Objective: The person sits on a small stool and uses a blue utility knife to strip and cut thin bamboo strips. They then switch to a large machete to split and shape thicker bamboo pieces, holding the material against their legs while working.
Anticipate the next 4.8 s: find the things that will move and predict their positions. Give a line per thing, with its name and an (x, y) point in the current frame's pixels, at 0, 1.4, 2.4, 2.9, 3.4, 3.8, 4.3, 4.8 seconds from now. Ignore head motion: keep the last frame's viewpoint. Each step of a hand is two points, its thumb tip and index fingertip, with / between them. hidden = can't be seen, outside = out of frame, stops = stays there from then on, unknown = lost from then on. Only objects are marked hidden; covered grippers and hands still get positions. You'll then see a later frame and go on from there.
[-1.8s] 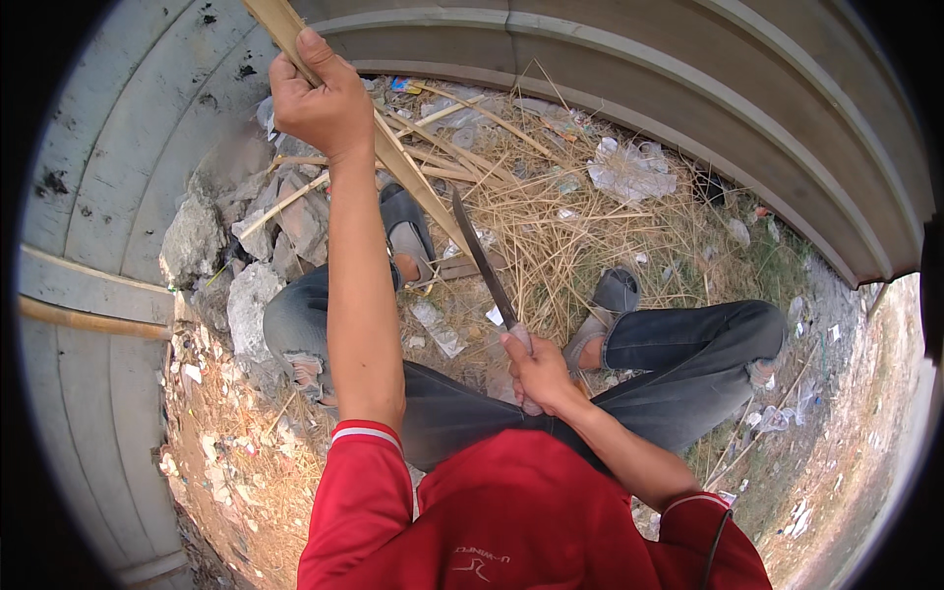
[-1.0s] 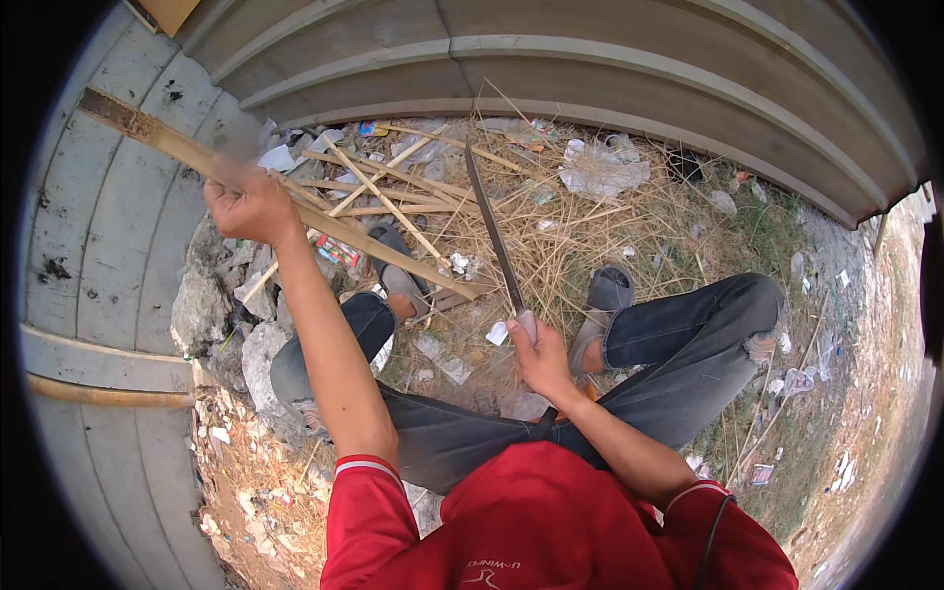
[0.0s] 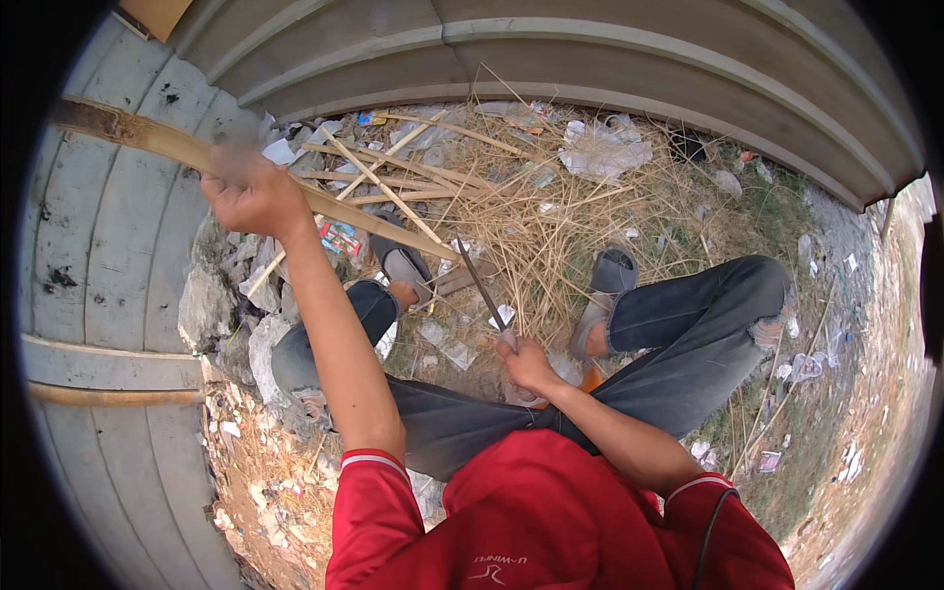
long flat bamboo strip: (273, 187) (245, 227) (246, 164) (320, 154) (363, 96) (218, 109) (306, 200) (312, 186)
machete: (488, 299) (481, 295) (502, 295) (506, 293) (517, 286) (552, 283) (540, 255) (502, 252)
left hand: (220, 154)/(235, 155) (186, 212)/(206, 206) (232, 152)/(247, 139) (366, 159)/(354, 160) (377, 141)/(359, 122) (228, 109)/(233, 93) (355, 222)/(355, 216) (354, 200)/(357, 193)
right hand: (503, 337)/(507, 352) (496, 340)/(504, 355) (511, 330)/(516, 344) (511, 328)/(515, 338) (516, 326)/(519, 335) (532, 321)/(532, 326) (531, 306)/(532, 319) (507, 306)/(512, 323)

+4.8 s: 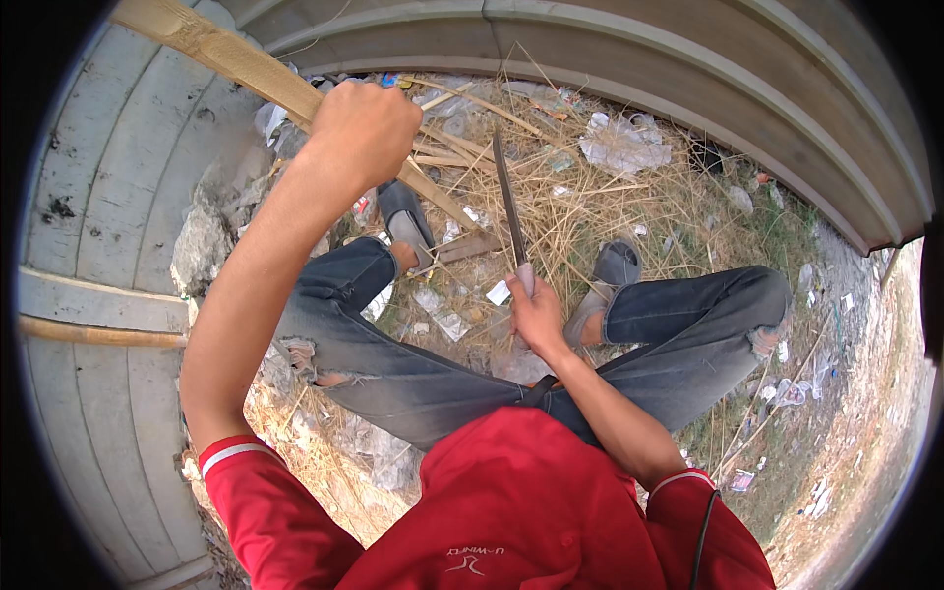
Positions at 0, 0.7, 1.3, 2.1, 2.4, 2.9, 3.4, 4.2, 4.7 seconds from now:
long flat bamboo strip: (336, 122) (350, 117) (305, 132) (278, 141) (307, 134) (282, 153) (304, 137) (330, 119) (336, 135)
machete: (513, 224) (492, 262) (490, 257) (492, 214) (509, 144) (466, 192) (499, 145) (502, 155) (498, 253)
left hand: (377, 143)/(381, 136) (364, 136)/(369, 129) (266, 93)/(316, 95) (184, 119)/(256, 130) (242, 104)/(303, 120) (207, 134)/(265, 149) (234, 121)/(299, 135) (255, 91)/(327, 103) (317, 123)/(361, 144)
right hand: (511, 279)/(513, 297) (496, 299)/(504, 314) (499, 292)/(505, 306) (505, 270)/(512, 285) (513, 233)/(514, 252) (488, 258)/(496, 278) (513, 218)/(521, 241) (505, 245)/(507, 265) (508, 284)/(515, 303)

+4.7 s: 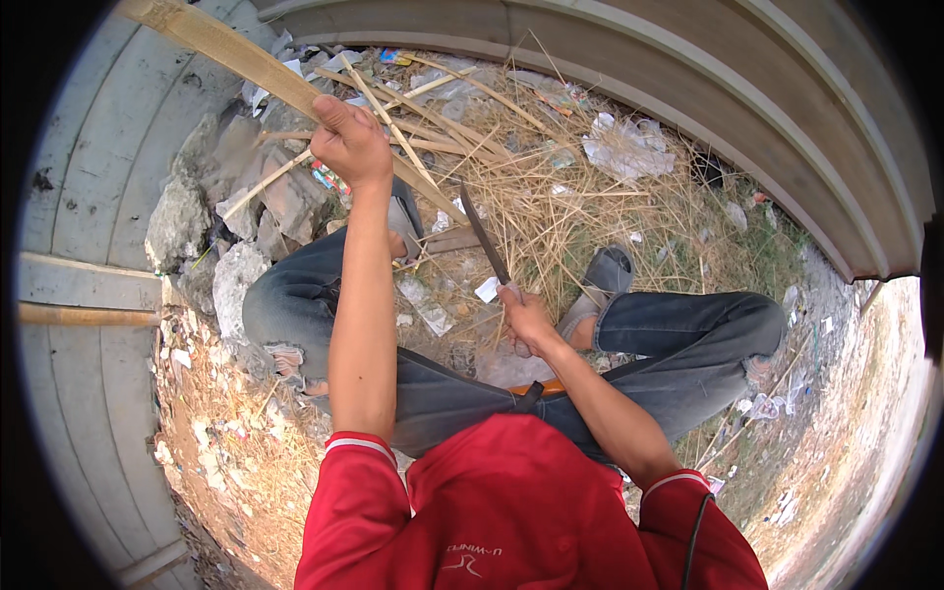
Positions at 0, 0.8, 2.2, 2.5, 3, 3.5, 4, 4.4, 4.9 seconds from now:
long flat bamboo strip: (332, 118) (329, 115) (290, 137) (286, 144) (281, 145) (284, 137) (280, 138) (272, 149) (315, 105)
machete: (490, 251) (528, 139) (508, 201) (491, 139) (517, 133) (536, 148) (515, 186) (502, 193) (484, 256)
left hand: (313, 103)/(360, 129) (317, 99)/(367, 130) (279, 130)/(330, 147) (274, 136)/(325, 153) (272, 136)/(322, 153) (275, 133)/(325, 149) (274, 132)/(325, 148) (262, 142)/(309, 157) (306, 121)/(353, 125)
right hand: (499, 284)/(505, 304) (503, 248)/(499, 270) (500, 280)/(496, 300) (494, 233)/(494, 253) (508, 230)/(509, 255) (506, 266)/(505, 273) (509, 279)/(507, 292) (503, 277)/(507, 291) (493, 307)/(497, 323)

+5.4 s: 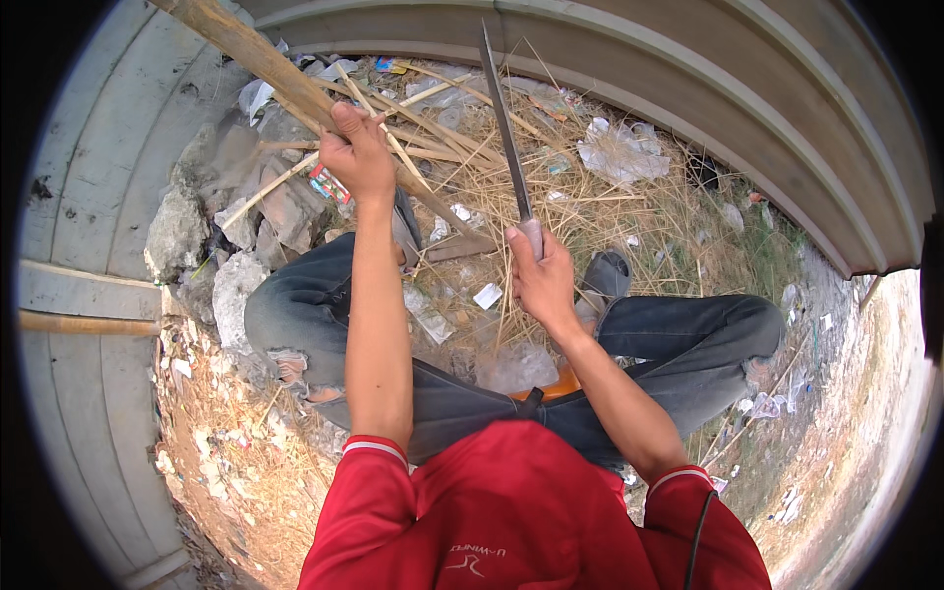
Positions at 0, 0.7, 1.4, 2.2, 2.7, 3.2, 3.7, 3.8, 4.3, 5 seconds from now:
long flat bamboo strip: (325, 114) (314, 127) (302, 141) (301, 138) (281, 146) (307, 133) (291, 185) (295, 171) (317, 130) (319, 130)
machete: (512, 155) (550, 138) (507, 287) (527, 185) (501, 187) (513, 193) (521, 171) (543, 125) (501, 141) (555, 144)
left hand: (339, 106)/(362, 120) (332, 117)/(357, 143) (314, 127)/(342, 149) (313, 128)/(340, 151) (269, 164)/(335, 173) (312, 152)/(357, 162) (345, 154)/(368, 188) (328, 139)/(356, 179) (335, 118)/(366, 161) (335, 119)/(370, 156)
right hand: (511, 238)/(512, 254) (509, 258)/(508, 266) (506, 314)/(505, 334) (504, 282)/(505, 295) (508, 267)/(510, 282) (513, 272)/(513, 290) (514, 254)/(516, 272) (528, 226)/(528, 246) (501, 250)/(507, 259) (510, 252)/(508, 258)

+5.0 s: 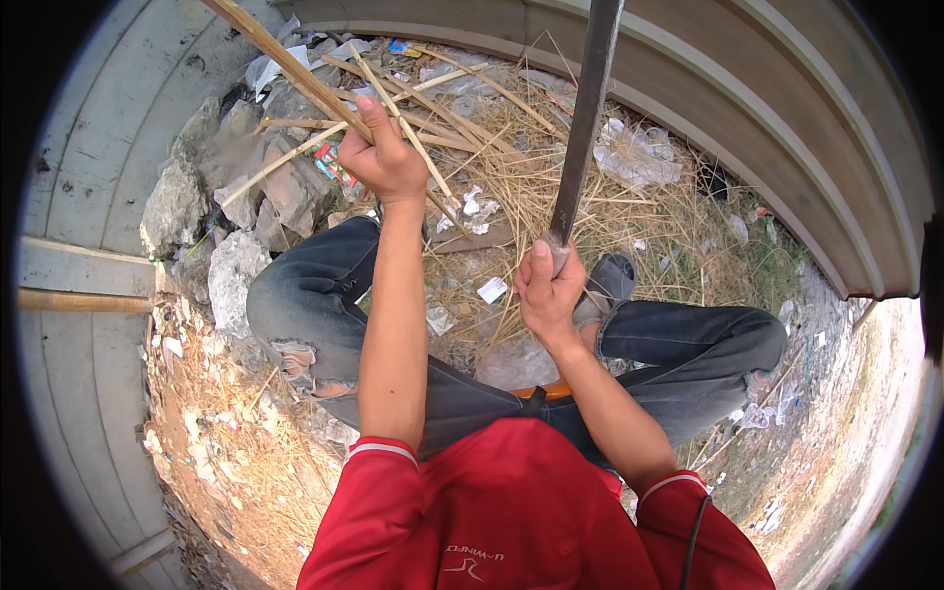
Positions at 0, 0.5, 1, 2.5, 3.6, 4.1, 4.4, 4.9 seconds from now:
long flat bamboo strip: (339, 111) (321, 124) (329, 120) (321, 120) (299, 136) (297, 139) (288, 142) (278, 148)
machete: (580, 145) (565, 158) (551, 191) (491, 282) (549, 162) (517, 222) (488, 255) (491, 305)
left hand: (358, 100)/(391, 141) (342, 109)/(363, 154) (371, 110)/(369, 154) (370, 123)/(367, 159) (352, 122)/(357, 161) (349, 132)/(349, 171) (339, 139)/(342, 174) (326, 148)/(329, 180)
right hand: (526, 251)/(522, 256) (519, 261)/(515, 278) (517, 279)/(513, 283) (503, 319)/(512, 333) (554, 238)/(548, 261) (518, 269)/(513, 296) (507, 300)/(512, 316) (496, 303)/(504, 311)

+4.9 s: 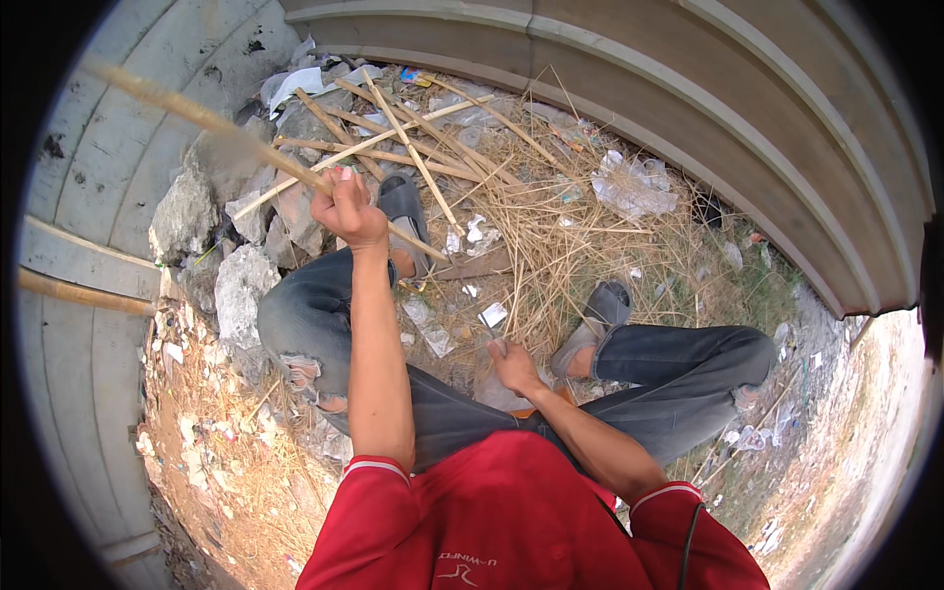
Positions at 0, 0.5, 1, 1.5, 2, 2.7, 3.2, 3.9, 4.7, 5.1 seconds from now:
long flat bamboo strip: (295, 170) (291, 195) (295, 192) (334, 162) (321, 158) (290, 195) (273, 193) (328, 206) (442, 257) (441, 183)
machete: (488, 327) (487, 284) (563, 171) (489, 289) (498, 302) (677, 192) (762, 305) (698, 374) (698, 374) hidden
blue utility knife: hidden hidden hidden hidden hidden hidden hidden (652, 363) (685, 301) (701, 114)
left hand: (339, 173)/(342, 203) (336, 180)/(342, 203) (328, 164)/(335, 197) (371, 154)/(372, 187) (365, 158)/(366, 188) (316, 179)/(318, 197) (286, 179)/(317, 179) (149, 354)/(167, 321) (291, 357)/(322, 331) (320, 268)/(363, 231)
right hand: (494, 325)/(501, 334) (493, 316)/(496, 324) (555, 254)/(541, 273) (505, 318)/(507, 330) (506, 322)/(507, 338) (652, 272)/(649, 287) (746, 348)/(743, 356) (636, 361)/(648, 357) (660, 311)/(670, 305) (630, 84)/(644, 117)

